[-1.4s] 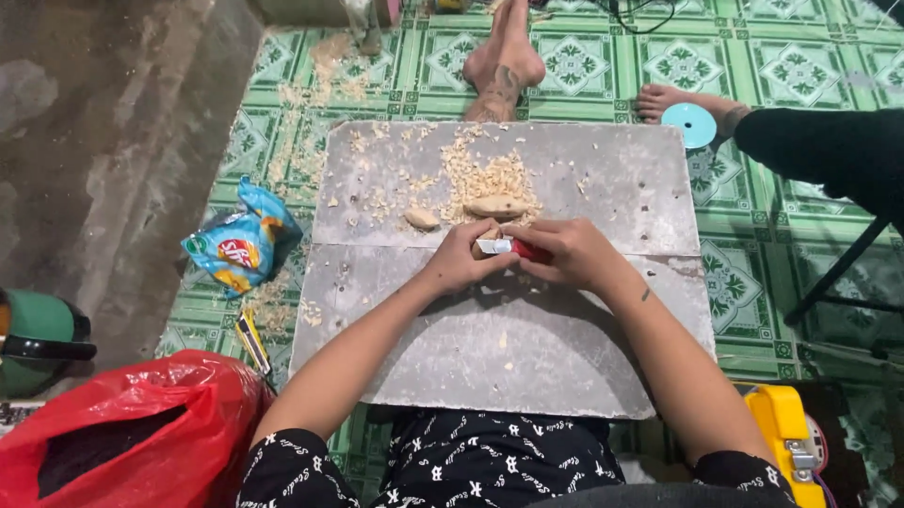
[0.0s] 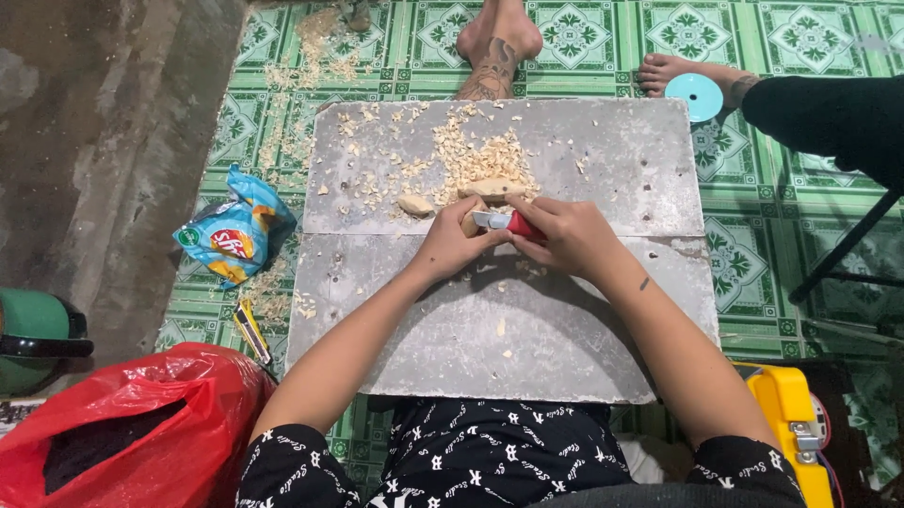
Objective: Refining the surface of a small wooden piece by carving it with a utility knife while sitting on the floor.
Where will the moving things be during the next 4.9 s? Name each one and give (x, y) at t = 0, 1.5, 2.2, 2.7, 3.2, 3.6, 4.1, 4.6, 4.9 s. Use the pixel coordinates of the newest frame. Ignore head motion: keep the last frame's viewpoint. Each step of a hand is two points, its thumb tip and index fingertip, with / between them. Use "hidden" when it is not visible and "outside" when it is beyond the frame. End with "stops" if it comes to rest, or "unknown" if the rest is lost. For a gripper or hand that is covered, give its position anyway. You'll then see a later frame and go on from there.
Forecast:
left hand: (513, 235)/(480, 229) (525, 252)/(492, 238) (520, 226)/(482, 232) (522, 247)/(491, 234) (517, 235)/(481, 236) (519, 224)/(480, 231) (524, 247)/(495, 234) (517, 239)/(482, 240) (521, 224)/(481, 234)

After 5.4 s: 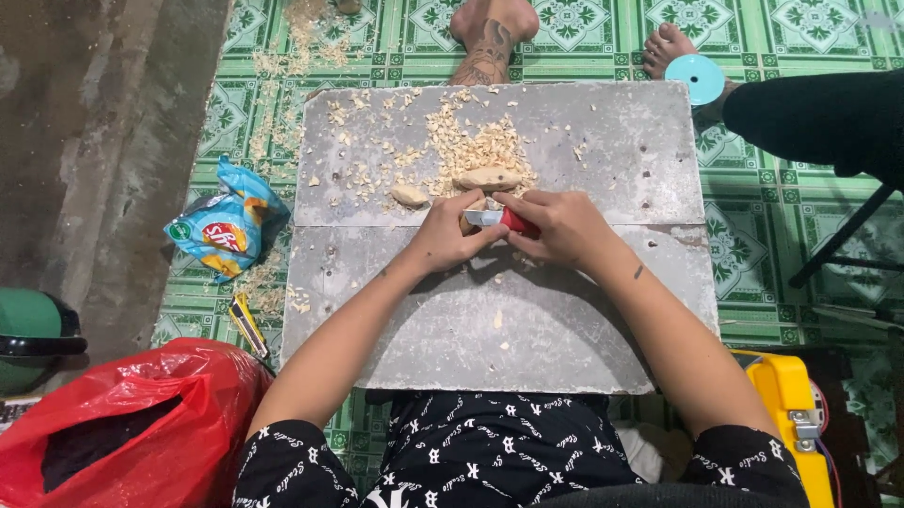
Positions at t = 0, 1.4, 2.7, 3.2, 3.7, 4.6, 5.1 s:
left hand: (515, 232)/(482, 230) (516, 226)/(483, 224) (509, 217)/(477, 222) (509, 230)/(486, 231) (506, 213)/(473, 226) (511, 236)/(481, 235) (507, 216)/(477, 228)

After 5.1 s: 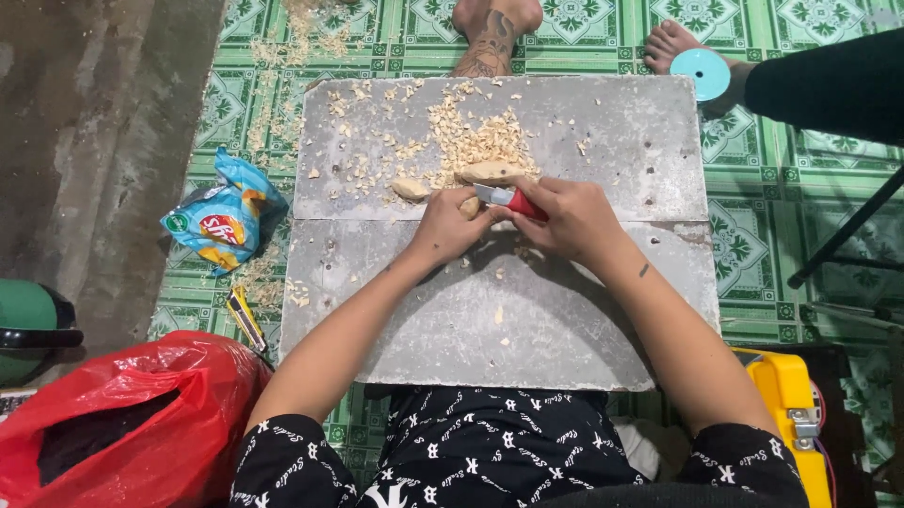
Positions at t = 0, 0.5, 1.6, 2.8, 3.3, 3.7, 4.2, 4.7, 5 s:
red utility knife: (521, 203) (540, 181) (551, 184) (566, 192) stops
small carved wooden piece: (469, 206) (474, 199) (489, 210) (467, 221) stops
left hand: (510, 211)/(479, 223) (495, 195)/(492, 188) (510, 217)/(505, 209) unknown
right hand: (512, 218)/(508, 182) (536, 200)/(544, 161) (543, 193)/(557, 182) (567, 266)/(563, 219) (627, 332)/(633, 283) (628, 318)/(649, 273) (620, 310)/(643, 267) (623, 281)/(641, 246) (618, 241)/(636, 210)

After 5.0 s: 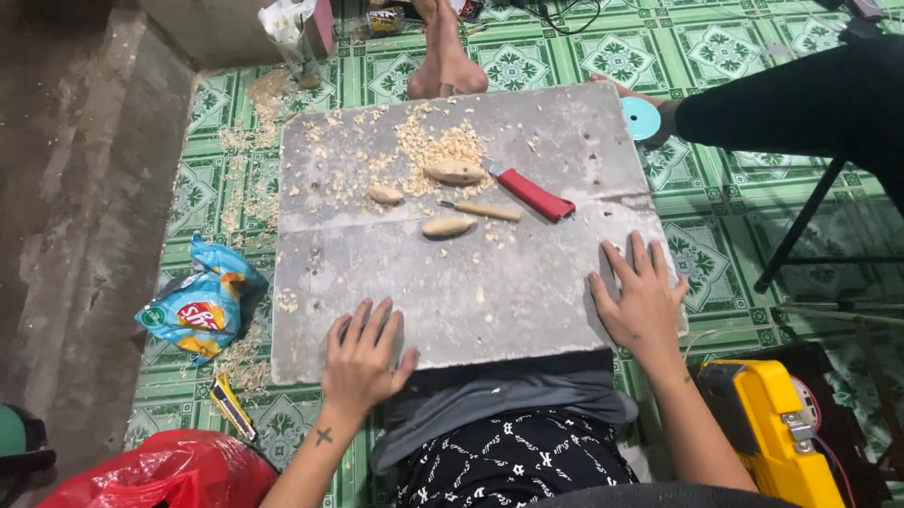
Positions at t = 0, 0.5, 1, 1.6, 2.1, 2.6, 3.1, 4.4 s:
low gray table: (466, 219) (466, 219) (466, 219) (466, 219) (601, 75) (587, 94) (611, 91) (487, 64)
left hand: (416, 347)/(398, 313) (394, 277)/(383, 253) (384, 244)/(374, 221) (378, 189)/(363, 169) (383, 177)/(368, 156) (383, 183)/(372, 162) (461, 271)/(465, 252) (557, 304)/(513, 285)
right hand: (590, 277)/(601, 246) (572, 223)/(584, 198) (562, 195)/(574, 173) (547, 150)/(560, 129) (550, 134)/(561, 114) (558, 138)/(566, 119) (561, 137)/(569, 119) (569, 134)/(570, 119)

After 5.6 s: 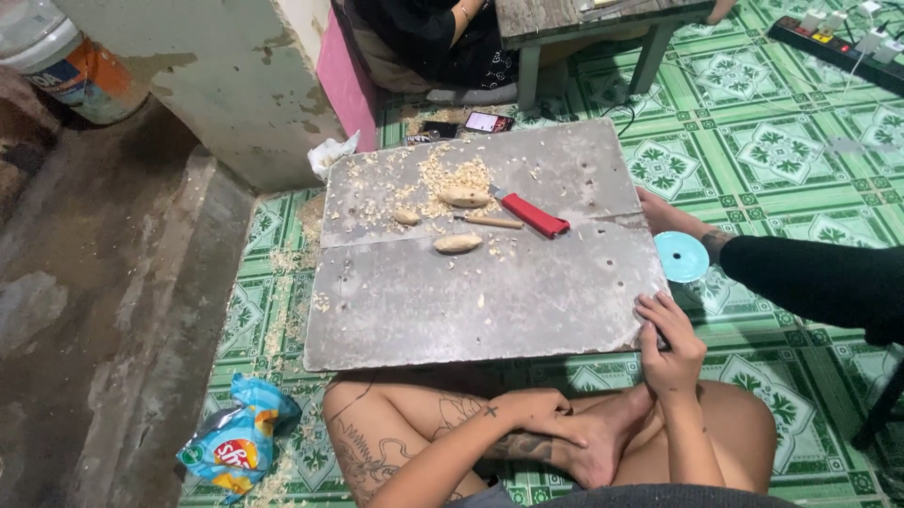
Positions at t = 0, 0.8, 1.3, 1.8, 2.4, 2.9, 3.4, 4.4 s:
left hand: (588, 444)/(551, 425) (580, 423)/(564, 412) (577, 422)/(550, 409) (513, 393)/(508, 393) (358, 290)/(340, 278) stops
right hand: (649, 319)/(637, 309) (652, 315)/(639, 308) (610, 404)/(602, 398) (528, 402)/(530, 397) (536, 423)/(541, 407) (540, 451)/(531, 397) (538, 443)/(527, 396) (534, 439)/(527, 394)

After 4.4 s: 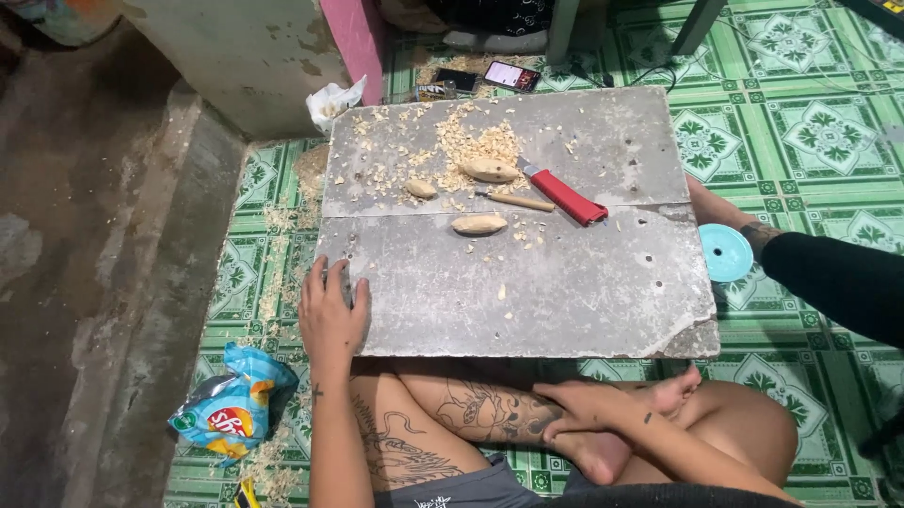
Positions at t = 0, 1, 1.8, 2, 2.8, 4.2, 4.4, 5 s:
teal lidded tumbler: (723, 254) (723, 254) (723, 254) (723, 254) (723, 254) (720, 248) (721, 251) (745, 279)
right hand: (540, 439)/(533, 387) (542, 434)/(532, 392) (544, 428)/(560, 407) (545, 425)/(539, 390) (551, 420)/(568, 411) (667, 369)/(659, 343) (672, 371)/(665, 338) (691, 324)/(700, 272)

